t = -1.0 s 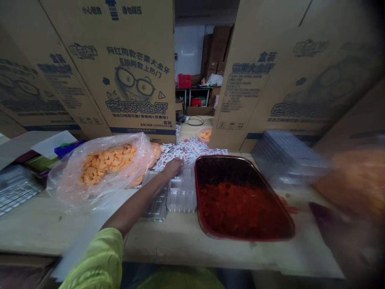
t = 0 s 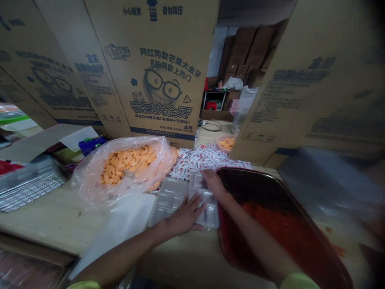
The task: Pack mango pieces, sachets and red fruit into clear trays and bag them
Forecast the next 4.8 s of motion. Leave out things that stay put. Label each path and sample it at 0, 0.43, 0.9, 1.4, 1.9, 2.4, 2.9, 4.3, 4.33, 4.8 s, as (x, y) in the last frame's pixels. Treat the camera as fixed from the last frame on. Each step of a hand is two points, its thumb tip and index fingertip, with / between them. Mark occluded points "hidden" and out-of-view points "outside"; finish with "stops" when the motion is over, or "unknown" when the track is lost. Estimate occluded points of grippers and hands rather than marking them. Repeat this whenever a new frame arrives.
clear plastic compartment tray: (203, 200) (204, 200) (203, 200) (203, 199) (203, 199) (203, 199) (204, 194) (197, 195) stops
right hand: (205, 176)/(200, 173) (202, 173)/(200, 173) (197, 173)/(201, 175) (194, 176)/(202, 174) (194, 176)/(201, 175) (194, 176)/(201, 174) (196, 171)/(200, 170) (203, 178)/(204, 179) stops

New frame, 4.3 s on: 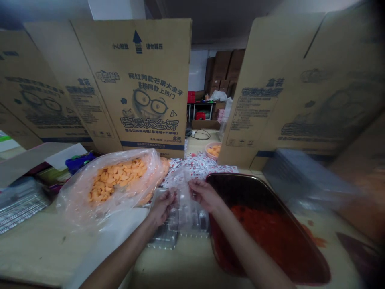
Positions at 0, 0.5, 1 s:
left hand: (176, 195)/(175, 192) (180, 198)/(180, 193) (182, 198)/(182, 195)

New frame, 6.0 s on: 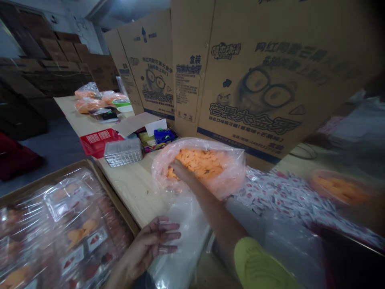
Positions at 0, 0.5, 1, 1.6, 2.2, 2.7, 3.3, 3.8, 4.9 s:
clear plastic compartment tray: (180, 227) (182, 227) (185, 224) (194, 225) (199, 227) (236, 253) (265, 237) (268, 224) (321, 268)
orange mango piece: hidden (175, 170) (186, 204) (190, 204) (198, 205) (231, 219) (265, 214) (269, 204) (310, 233)
orange mango piece: hidden hidden hidden hidden (215, 195) (248, 230) (282, 221) (284, 210) (328, 240)
left hand: (167, 236)/(168, 221) (169, 234)/(171, 218) (183, 227)/(181, 206) (187, 227)/(186, 207) (193, 230)/(193, 207) (225, 249)/(223, 221) (268, 243)/(264, 224) (273, 228)/(269, 213) (312, 280)/(308, 242)

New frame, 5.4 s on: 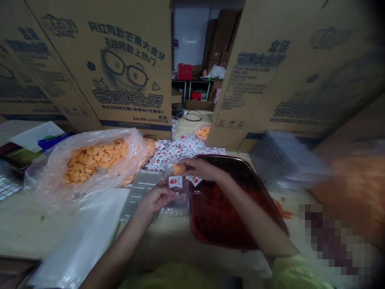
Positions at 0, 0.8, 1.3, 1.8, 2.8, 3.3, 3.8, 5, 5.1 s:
clear plastic compartment tray: (182, 185) (183, 181) (184, 183) (189, 186) (193, 187) (197, 187) (199, 189) stops
orange mango piece: (177, 169) (174, 166) (174, 167) (180, 169) (184, 171) (188, 171) stops
orange mango piece: (176, 163) (183, 164) (183, 166) (189, 168) (193, 170) (197, 171) stops
white and red sachet: (176, 182) (174, 181) (175, 179) (180, 181) (184, 182) (189, 183) (191, 185) stops
white and red sachet: (194, 180) (190, 176) (191, 176) (196, 178) (200, 181) (203, 181) (206, 183) stops
dark fruit piece: hidden hidden (216, 172) (202, 186) hidden hidden hidden hidden hidden
left hand: (174, 195)/(178, 175) (173, 193)/(173, 171) (175, 190)/(175, 171) (180, 190)/(181, 172) (185, 193)/(183, 172) (188, 194)/(186, 172) (190, 196)/(188, 173) stops
right hand: (184, 174)/(177, 167) (212, 179)/(210, 175) (216, 174)/(213, 171) (207, 186)/(203, 181) (227, 206)/(225, 203) (220, 200)/(218, 196) (210, 203)/(201, 194) (223, 209)/(219, 208) (220, 211)/(215, 208)

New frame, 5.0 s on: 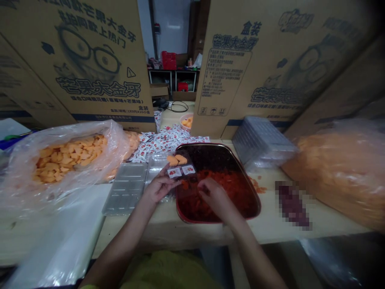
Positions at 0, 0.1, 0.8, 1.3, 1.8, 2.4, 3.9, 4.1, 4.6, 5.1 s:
clear plastic compartment tray: (182, 176) (182, 176) (177, 176) (174, 175) (162, 179) (113, 211) (92, 214) (84, 212) (103, 200) (103, 200)
clear plastic tray lid: (126, 188) (126, 188) (126, 188) (126, 188) (126, 188) (132, 185) (125, 187) (121, 189) (115, 193) (109, 197)
orange mango piece: (173, 161) (172, 161) (167, 160) (163, 160) (153, 164) (104, 192) (81, 193) (71, 192) (95, 179) (91, 180)
orange mango piece: (181, 159) (181, 159) (176, 159) (172, 158) (162, 162) (117, 188) (98, 187) (88, 184) (110, 174) (106, 175)
white and red sachet: (174, 173) (174, 172) (169, 172) (165, 172) (154, 177) (101, 212) (76, 217) (66, 215) (89, 199) (85, 200)
white and red sachet: (188, 169) (188, 170) (183, 169) (180, 168) (170, 173) (123, 203) (105, 204) (96, 200) (115, 192) (111, 191)
dark fruit piece: hidden hidden hidden hidden hidden (126, 217) (109, 220) (103, 214) (118, 208) (117, 206)
red fruit strip: (185, 184) (184, 184) (180, 184) (177, 184) (156, 192) (99, 230) (72, 240) (66, 237) (86, 221) (82, 223)
red fruit strip: hidden hidden hidden hidden (156, 199) (97, 241) (70, 253) (65, 248) (83, 232) (81, 234)
red fruit piece: hidden hidden hidden hidden hidden (111, 223) (91, 230) (88, 225) (104, 215) (101, 215)
red fruit piece: hidden hidden hidden hidden hidden (113, 230) (90, 239) (86, 233) (101, 222) (100, 223)
red fruit strip: hidden hidden hidden hidden hidden (127, 223) (110, 227) (104, 221) (119, 215) (117, 214)
right hand: (203, 190)/(200, 189) (199, 192)/(194, 189) (213, 214)/(210, 209) (200, 194)/(200, 194) (172, 170)/(171, 169) (135, 166)/(133, 165) (128, 162)/(128, 161) (122, 163)/(124, 161) (130, 146)/(128, 154) (131, 164)/(131, 167)

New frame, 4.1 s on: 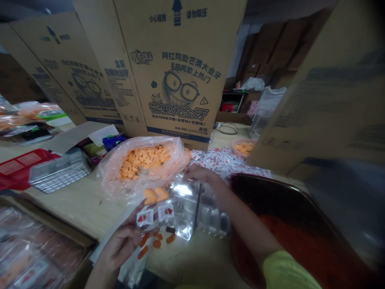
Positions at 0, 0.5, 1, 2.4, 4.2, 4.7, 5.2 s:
clear plastic compartment tray: (156, 220) (174, 216) (171, 215) (173, 219) (175, 221) stops
clear plastic tray lid: (182, 206) (178, 210) (174, 212) (177, 214) (179, 217) stops
orange mango piece: (150, 197) (169, 192) (165, 191) (166, 195) (170, 195) stops
orange mango piece: (161, 193) (181, 190) (176, 190) (177, 193) (181, 193) stops
white and red sachet: (145, 218) (164, 210) (159, 209) (160, 213) (162, 215) stops
white and red sachet: (165, 212) (184, 211) (178, 207) (180, 213) (181, 214) stops
dark fruit piece: (170, 230) (186, 230) (183, 227) (183, 235) (184, 238) stops
red fruit strip: (144, 240) (161, 232) (156, 232) (156, 238) (159, 239) stops
red fruit strip: (143, 252) (159, 244) (154, 244) (154, 250) (156, 252) stops
red fruit piece: (158, 236) (174, 233) (169, 230) (170, 238) (171, 240) stops
red fruit piece: (157, 244) (172, 241) (168, 239) (168, 246) (169, 249) stops
red fruit strip: (171, 238) (187, 240) (183, 236) (183, 245) (184, 247) stops
left hand: (140, 231)/(145, 199) (159, 220)/(165, 202) (156, 220)/(160, 203) (157, 226)/(163, 206) (161, 228)/(165, 207) stops
right hand: (185, 180)/(186, 178) (193, 165)/(191, 173) (195, 184)/(194, 187) (200, 191)/(199, 190) unknown

